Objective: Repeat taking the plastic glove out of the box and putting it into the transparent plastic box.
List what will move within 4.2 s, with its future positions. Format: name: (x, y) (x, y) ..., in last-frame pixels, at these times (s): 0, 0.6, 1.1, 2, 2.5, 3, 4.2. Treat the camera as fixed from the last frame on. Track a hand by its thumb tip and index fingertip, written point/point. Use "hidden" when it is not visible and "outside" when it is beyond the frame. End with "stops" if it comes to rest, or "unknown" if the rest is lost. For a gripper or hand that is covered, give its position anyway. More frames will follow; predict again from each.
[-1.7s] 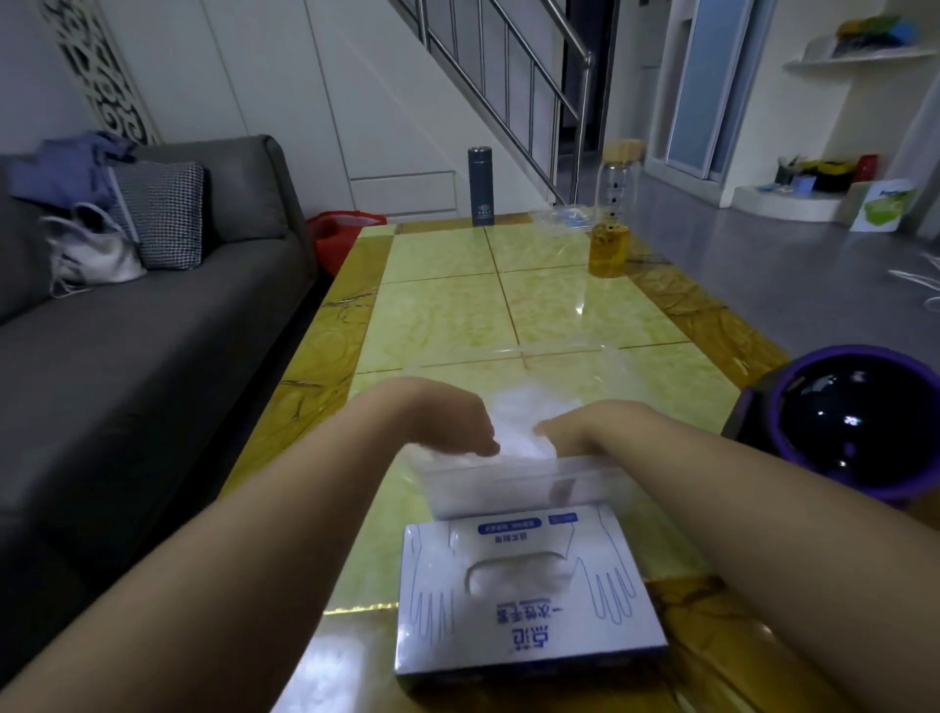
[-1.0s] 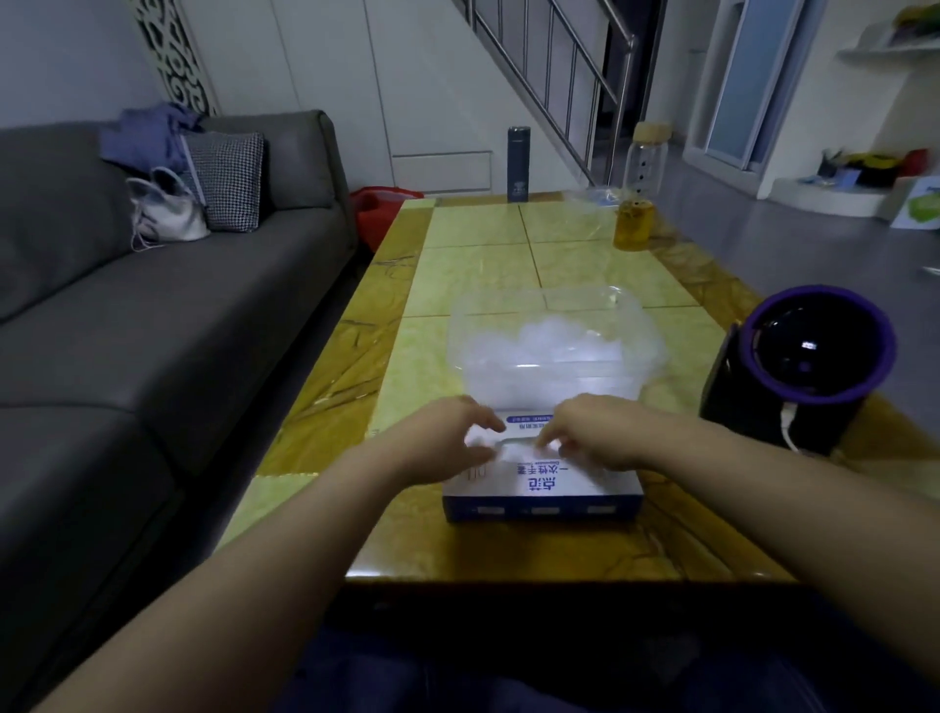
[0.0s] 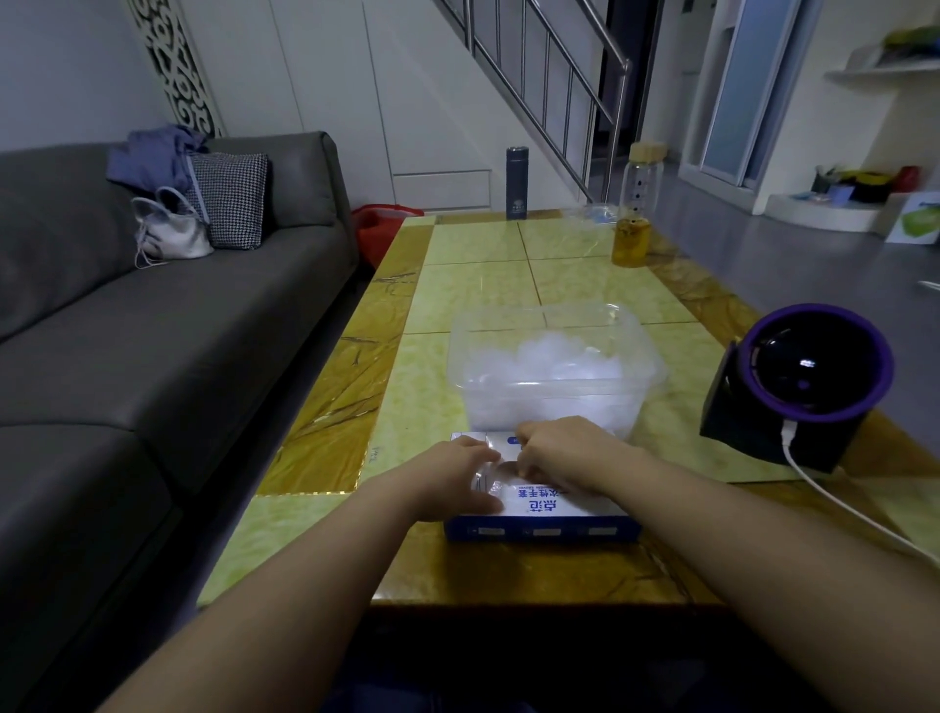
clear plastic glove: (514, 472) (539, 435) (538, 408) (519, 298) (556, 356) (542, 375) hidden
left hand: (504, 499)/(506, 445) (505, 500)/(501, 444) (469, 366)/(511, 393) (457, 273)/(464, 258) (534, 373)/(545, 353) (505, 391)/(516, 394) (475, 418)/(476, 424)
right hand: (534, 475)/(532, 481) (543, 374)/(531, 383) (551, 361)/(546, 361) (565, 308)/(565, 260) (590, 379)/(578, 341) (568, 409)/(558, 365) (548, 458)/(529, 458)

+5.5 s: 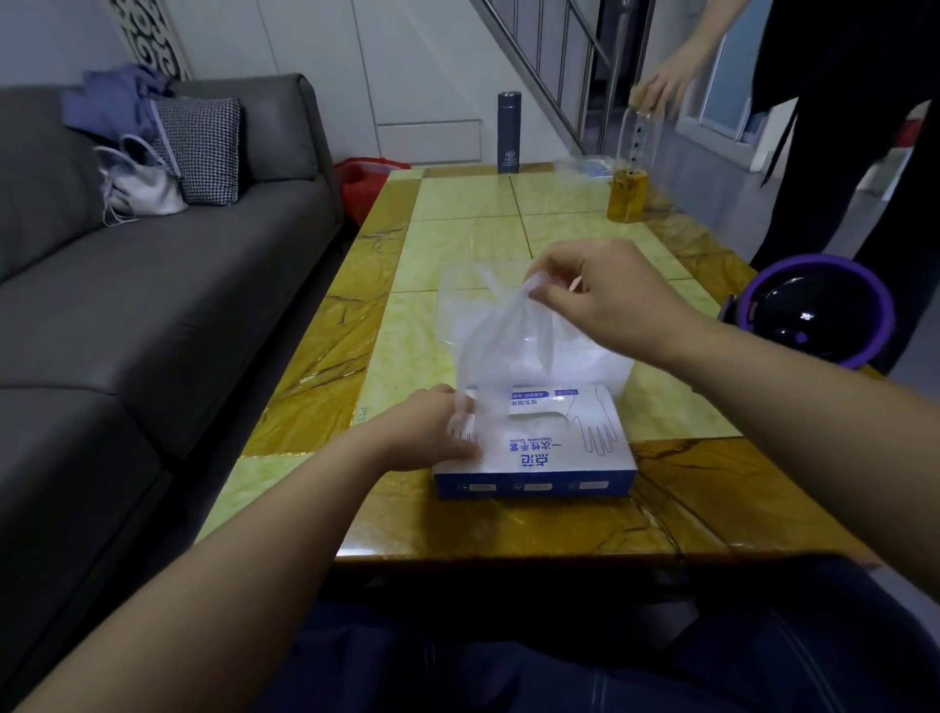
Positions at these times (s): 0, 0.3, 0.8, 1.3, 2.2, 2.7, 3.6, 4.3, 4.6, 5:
clear plastic glove: (511, 345) (491, 398) (484, 380) (463, 332) (542, 318) (531, 339) hidden hidden hidden hidden
clear plastic glove: hidden hidden hidden hidden hidden hidden hidden hidden (525, 410) (494, 324)
left hand: (486, 448)/(497, 414) (442, 368)/(490, 379) (447, 361)/(464, 338) (416, 313)/(435, 277) (516, 342)/(515, 318) (497, 348)/(514, 321) (487, 318)/(473, 319) (477, 449)/(482, 411) (478, 452)/(483, 411) (498, 362)/(505, 343)
right hand: (529, 280)/(523, 287) (533, 346)/(511, 348) (523, 338)/(528, 299) (510, 328)/(508, 258) (580, 340)/(582, 314) (552, 378)/(531, 315) (562, 329)/(549, 299) (535, 424)/(533, 423) (512, 362)/(511, 368) (551, 242)/(551, 247)

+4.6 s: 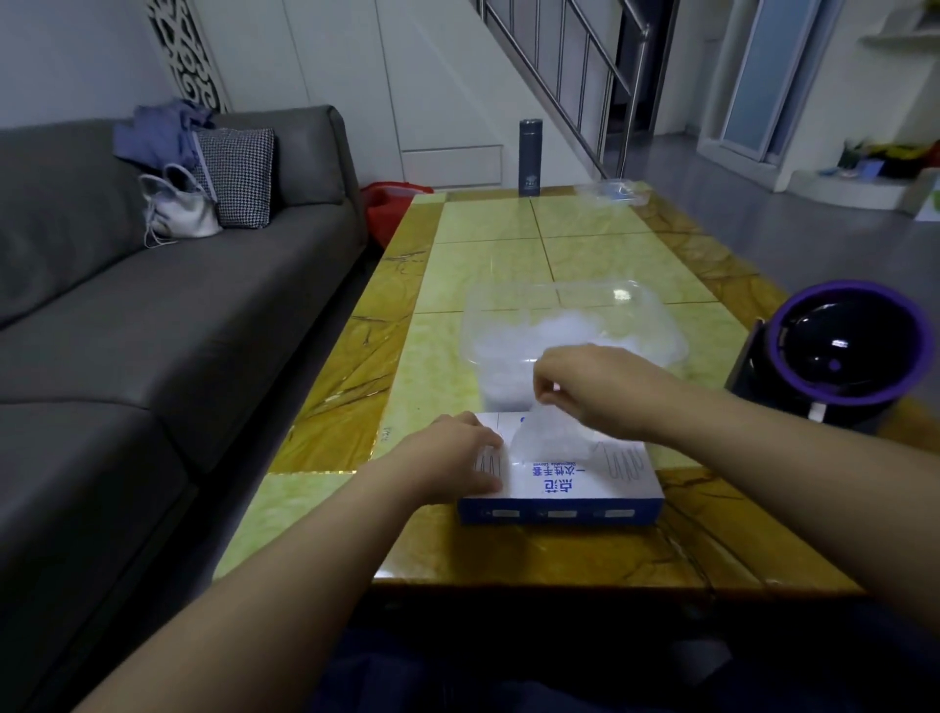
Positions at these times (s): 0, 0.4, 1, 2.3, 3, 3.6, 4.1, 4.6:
clear plastic glove: (549, 435) (521, 349) (512, 327) (576, 326) (565, 366) (555, 353) hidden hidden
left hand: (501, 476)/(506, 434) (526, 389)/(531, 369) (506, 279)/(520, 238) (559, 355)/(570, 325) (535, 380)/(542, 359) (534, 356)/(514, 351) (508, 371)/(520, 362) (526, 484)/(536, 435)
right hand: (537, 386)/(536, 392) (578, 270)/(578, 275) (593, 268)/(598, 228) (595, 349)/(599, 305) (588, 410)/(573, 342) (589, 405)/(576, 346) (565, 404)/(552, 401) (547, 453)/(545, 458)

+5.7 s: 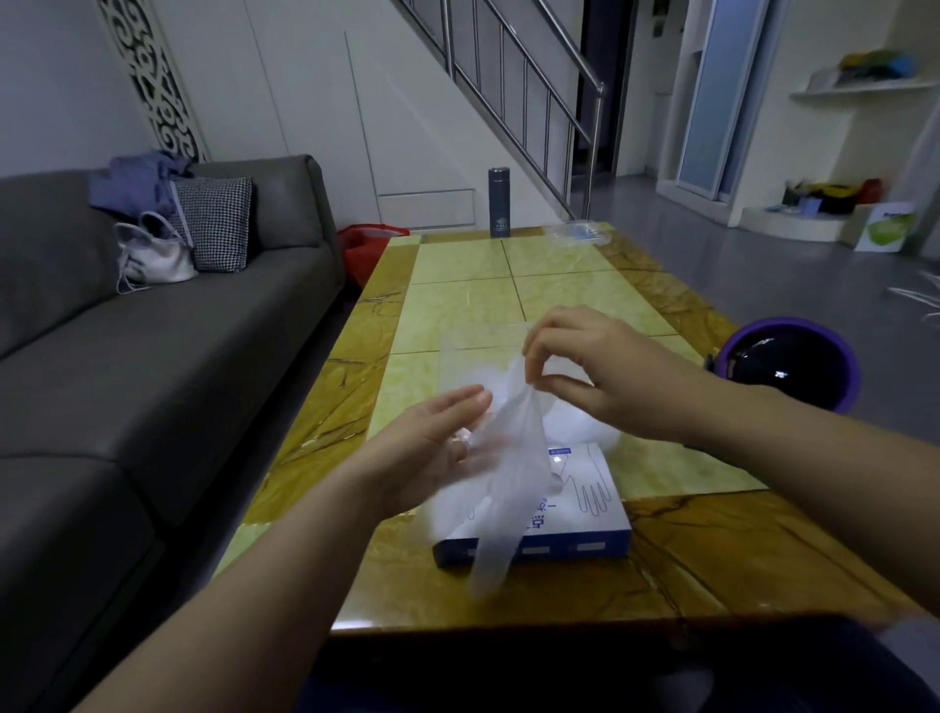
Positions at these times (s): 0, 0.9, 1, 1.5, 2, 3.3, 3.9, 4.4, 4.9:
clear plastic glove: (502, 463) (499, 350) (504, 353) (547, 368) (536, 395) hidden hidden hidden hidden
left hand: (494, 397)/(498, 391) (451, 329)/(466, 300) (446, 329)/(456, 305) (521, 391)/(536, 356) (513, 408)/(520, 391) (474, 411)/(490, 392) (497, 510)/(490, 453) stops
right hand: (531, 382)/(529, 384) (544, 344)/(525, 307) (559, 338)/(546, 299) (579, 382)/(579, 366) (554, 412)/(532, 373) (528, 479)/(513, 472) (527, 499)/(519, 496) (533, 479)/(523, 471) (533, 460)/(532, 462)

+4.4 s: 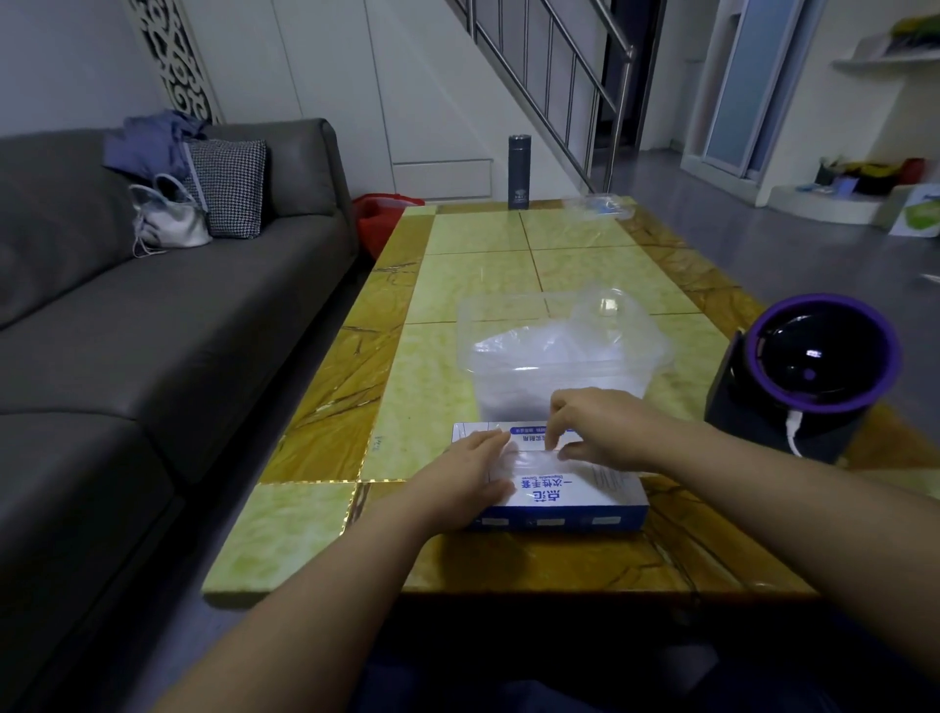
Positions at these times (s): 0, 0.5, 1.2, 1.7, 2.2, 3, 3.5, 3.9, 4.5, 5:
clear plastic glove: (538, 456) (540, 454) (561, 420) (570, 405) (548, 386) (527, 310) (520, 237) (541, 311) (565, 332) (547, 367)
left hand: (514, 481)/(508, 423) (512, 479)/(506, 424) (511, 483)/(519, 435) (540, 387)/(538, 387) (494, 374)/(510, 385) (463, 273)/(468, 279) (460, 199)/(448, 231) (477, 260)/(457, 243) (552, 363)/(551, 335) (539, 371)/(527, 366)
right hand: (548, 451)/(538, 443) (549, 431)/(547, 434) (567, 375)/(571, 370) (556, 339)/(558, 342) (581, 399)/(586, 387) (578, 207)/(562, 262) (579, 181)/(593, 74) (605, 280)/(622, 200) (587, 296)/(576, 268) (577, 404)/(550, 338)

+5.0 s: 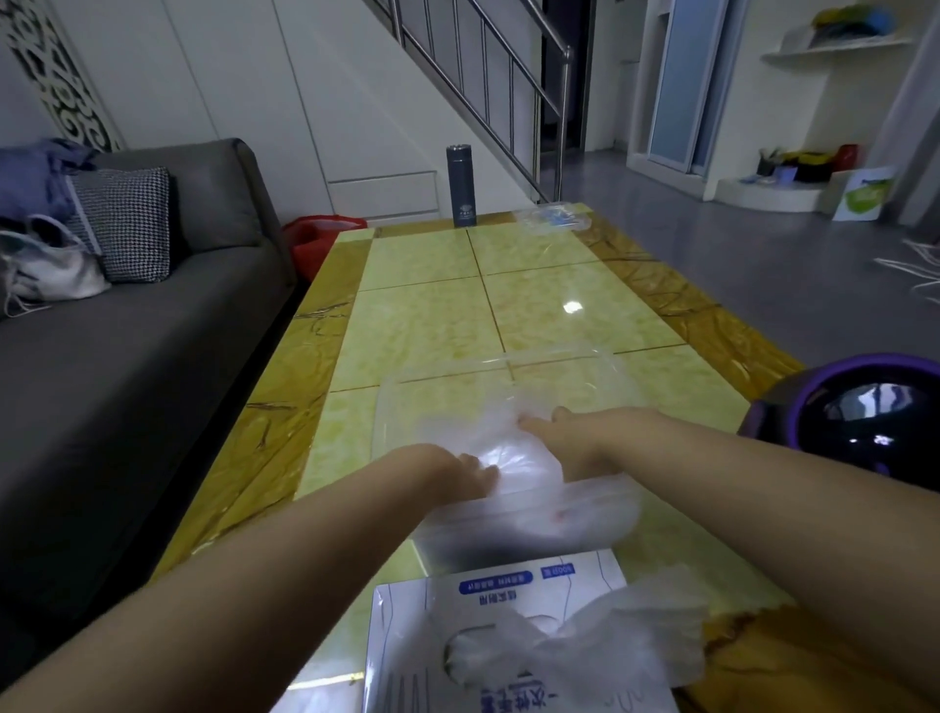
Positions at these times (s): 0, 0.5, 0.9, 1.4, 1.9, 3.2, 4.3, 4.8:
clear plastic glove: (595, 647) (595, 647) (595, 647) (595, 647) (558, 657) (427, 449) (523, 414) (511, 449)
left hand: (501, 469)/(486, 452) (485, 459)/(455, 468) (438, 479)/(431, 475) (429, 459)/(420, 452) (511, 597)/(509, 540) (386, 392)/(377, 290) (509, 461)/(510, 419) (485, 486)/(497, 462)
right hand: (557, 510)/(513, 409) (555, 506)/(529, 424) (556, 514)/(526, 401) (549, 472)/(538, 431) outside/(579, 623) (549, 488)/(549, 324) (580, 438)/(562, 370) (534, 478)/(523, 417)

